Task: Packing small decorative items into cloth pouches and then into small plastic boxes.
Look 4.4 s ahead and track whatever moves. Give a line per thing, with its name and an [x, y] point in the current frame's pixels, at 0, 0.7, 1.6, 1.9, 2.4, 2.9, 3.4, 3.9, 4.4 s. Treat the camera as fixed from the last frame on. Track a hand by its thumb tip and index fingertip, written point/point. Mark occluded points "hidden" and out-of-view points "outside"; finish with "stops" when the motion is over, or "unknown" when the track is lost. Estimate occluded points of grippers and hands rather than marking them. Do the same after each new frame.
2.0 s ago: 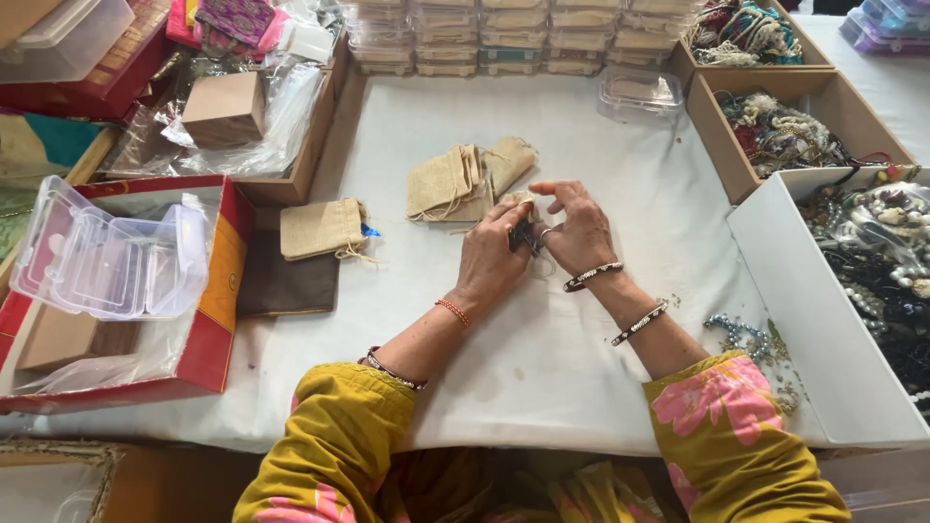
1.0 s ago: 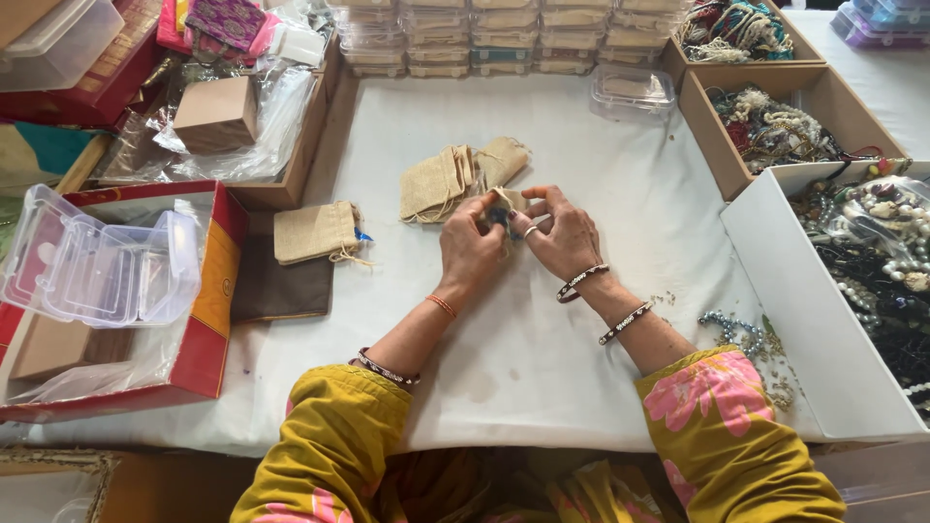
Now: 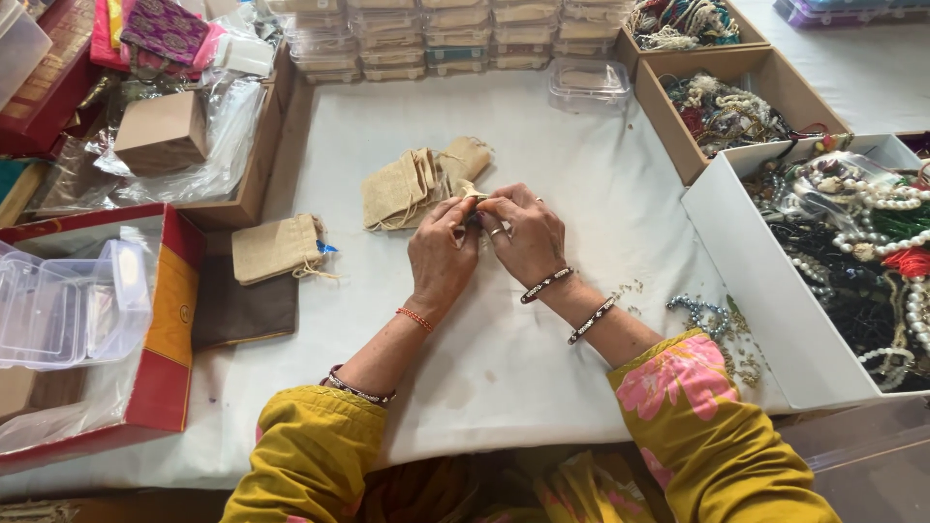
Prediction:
beige drawstring cloth pouch: [469, 193] [470, 198] [461, 201] [459, 200] [456, 198] [465, 197] [462, 194] [491, 205] [465, 205]
left hand: [474, 223]/[471, 193] [485, 229]/[487, 210] [454, 206]/[444, 208] [452, 218]/[460, 200] [452, 212]/[443, 188] [482, 235]/[474, 204] [474, 233]/[473, 199] [498, 257]/[518, 219] [448, 218]/[441, 186]
right hand: [485, 216]/[483, 208] [494, 214]/[496, 194] [474, 228]/[473, 227] [475, 222]/[484, 219] [466, 244]/[469, 243] [488, 212]/[483, 196] [485, 223]/[478, 211] [500, 218]/[513, 168] [484, 235]/[472, 200]

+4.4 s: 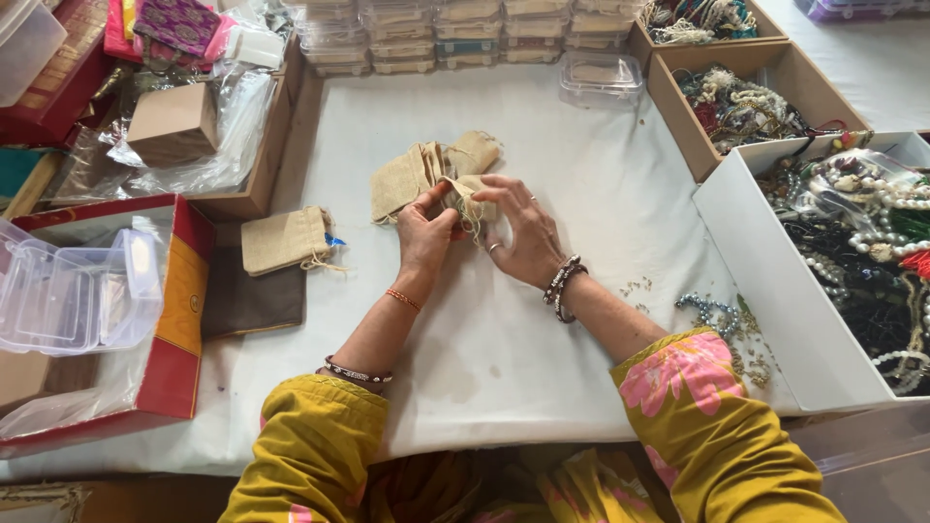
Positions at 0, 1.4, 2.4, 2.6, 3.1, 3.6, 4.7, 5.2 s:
left hand: [454, 212]/[448, 180] [481, 223]/[473, 182] [462, 216]/[450, 180] [459, 214]/[448, 179] [459, 215]/[449, 179] [482, 230]/[479, 184] [473, 222]/[467, 182] [467, 218]/[484, 185]
right hand: [491, 229]/[479, 193] [495, 206]/[504, 188] [487, 239]/[472, 221] [480, 241]/[469, 218] [476, 233]/[473, 224] [490, 218]/[488, 209] [505, 204]/[515, 165] [497, 217]/[498, 195]

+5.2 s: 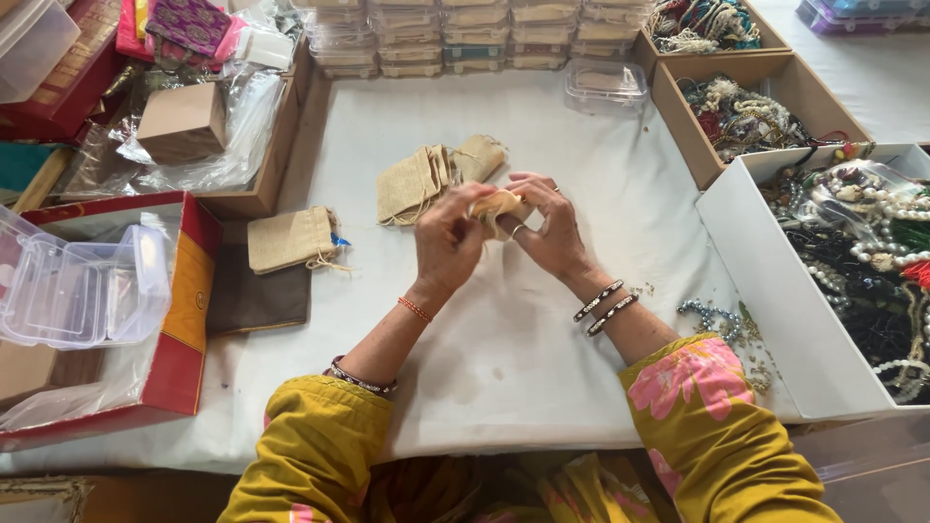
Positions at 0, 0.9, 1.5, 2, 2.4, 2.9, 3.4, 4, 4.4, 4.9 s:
beige drawstring cloth pouch: [494, 205] [492, 197] [486, 206] [481, 217] [491, 216] [492, 227] [494, 221] [495, 223] [489, 225] [486, 233]
left hand: [472, 220]/[489, 187] [474, 200]/[474, 181] [464, 192]/[476, 184] [471, 196]/[478, 195] [488, 207]/[485, 195] [485, 208]/[484, 208] [471, 206]/[457, 173] [465, 212]/[480, 191] [475, 217]/[478, 210] [409, 184]/[401, 174]
right hand: [501, 220]/[503, 198] [522, 187]/[514, 187] [511, 195]/[507, 194] [512, 191]/[503, 198] [507, 209]/[501, 194] [529, 223]/[508, 200] [511, 203]/[516, 203] [528, 192]/[529, 177] [503, 216]/[500, 204] [510, 211]/[507, 201]

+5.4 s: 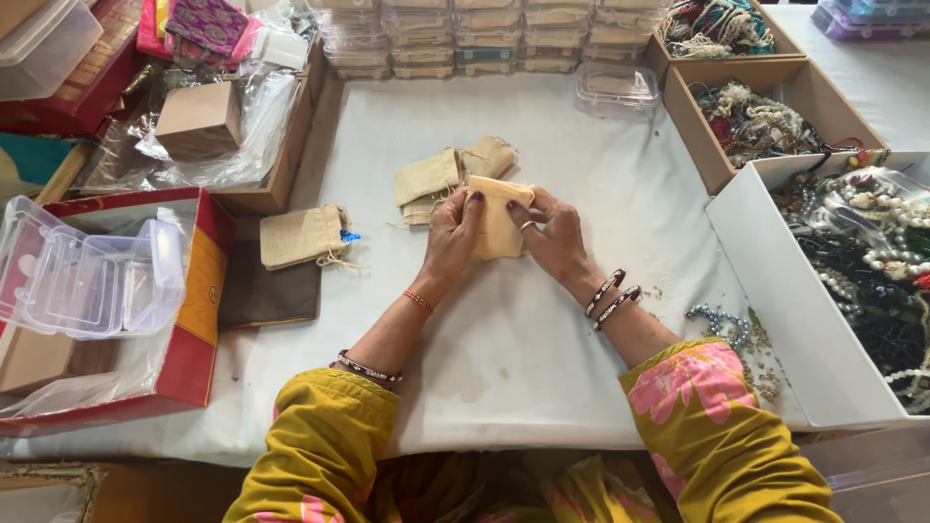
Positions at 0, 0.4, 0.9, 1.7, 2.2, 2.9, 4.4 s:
beige drawstring cloth pouch: [500, 232] [500, 232] [500, 232] [500, 232] [504, 235] [559, 164] [519, 220]
beige drawstring cloth pouch: [497, 216] [511, 218] [505, 221] [473, 198] [474, 202] [501, 234] [488, 223]
left hand: [480, 194]/[494, 195] [472, 199]/[475, 190] [499, 203]/[498, 187] [466, 188]/[465, 187] [465, 188]/[463, 190] [499, 220]/[499, 212] [479, 200]/[480, 187]
right hand: [511, 206]/[511, 195] [530, 191]/[526, 190] [522, 198]/[518, 190] [501, 234]/[516, 198] [513, 225]/[518, 195] [572, 173]/[581, 160] [532, 199]/[528, 181]

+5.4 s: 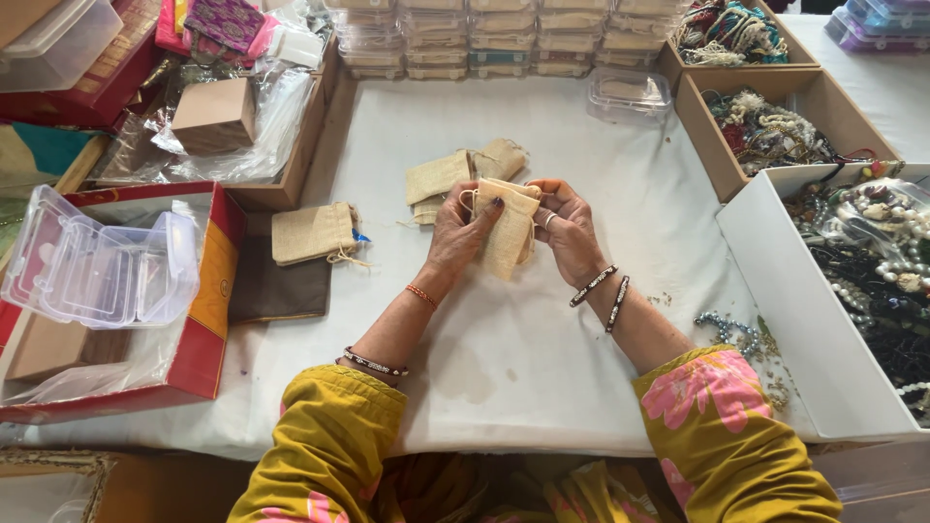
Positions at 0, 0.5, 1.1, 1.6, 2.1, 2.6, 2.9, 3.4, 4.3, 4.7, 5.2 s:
beige drawstring cloth pouch: [507, 228] [482, 220] [539, 202] [552, 215] stops
beige drawstring cloth pouch: [500, 222] [480, 220] [539, 202] [552, 217] stops
clear packet of peach beads: hidden hidden hidden hidden hidden hidden hidden hidden [557, 187] [581, 190] [611, 194]
left hand: [500, 199]/[494, 189] [471, 180]/[476, 179] [491, 205]/[484, 182] [451, 208]/[433, 175] [457, 212]/[452, 175] [452, 211]/[441, 174] [461, 219]/[464, 199] [466, 219]/[466, 193] [496, 213]/[486, 174] [491, 215]/[488, 180] [499, 222]/[497, 186]
right hand: [532, 205]/[528, 187] [544, 189]/[532, 186] [546, 187]/[538, 179] [553, 202]/[578, 166] [541, 211]/[550, 182] [536, 214]/[544, 189] [535, 215]/[543, 191] [535, 216]/[542, 191] [573, 188]/[574, 169] [600, 181]/[623, 159] [547, 211]/[567, 178]

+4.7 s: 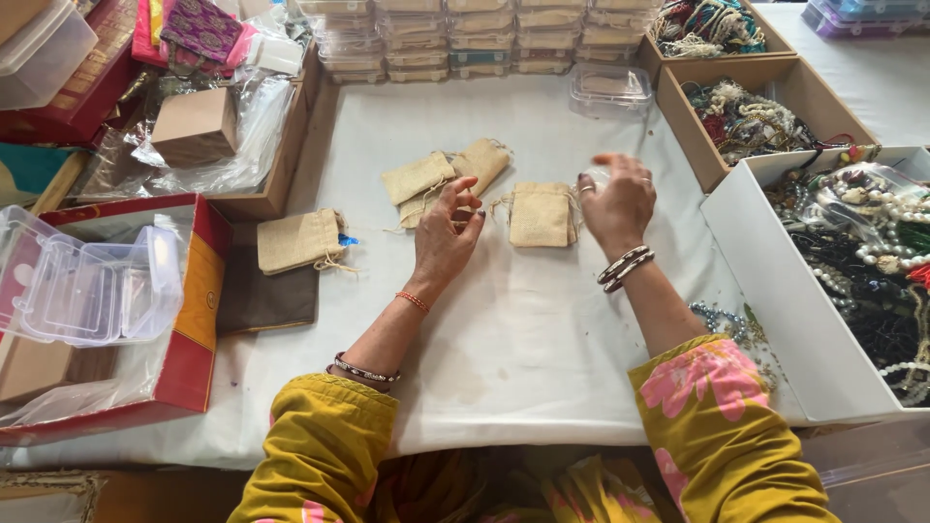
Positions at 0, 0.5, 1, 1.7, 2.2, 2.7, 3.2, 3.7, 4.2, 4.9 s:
beige drawstring cloth pouch: [541, 215] [531, 212] [501, 222] [442, 208] [482, 227] [474, 207] [348, 190] [359, 191] stops
beige drawstring cloth pouch: [541, 218] [531, 215] [501, 222] [444, 209] [481, 227] [474, 207] [348, 193] [358, 205] stops
clear packet of peach beads: [567, 186] [597, 188] stops
small bunch of beige cloth pouches: [418, 180] [418, 180] [418, 180] [418, 180] [418, 180] [418, 180] [418, 180] [430, 173] [439, 173] [488, 213]
left hand: [478, 214]/[473, 179] [486, 220]/[482, 184] [500, 216]/[489, 196] [432, 187]/[412, 162] [476, 195]/[475, 197] [470, 197]/[474, 206] [407, 214]/[377, 169] [477, 242]/[466, 204] [431, 193]/[435, 166] [473, 212]/[484, 188]
right hand: [585, 176]/[607, 153] [534, 207]/[553, 174] [513, 211]/[519, 172] [547, 182]/[551, 171] [492, 222]/[484, 206] [514, 196]/[504, 201] [516, 196]/[513, 201] [517, 203]/[516, 206] [515, 205]/[513, 206] [510, 208]/[505, 181]

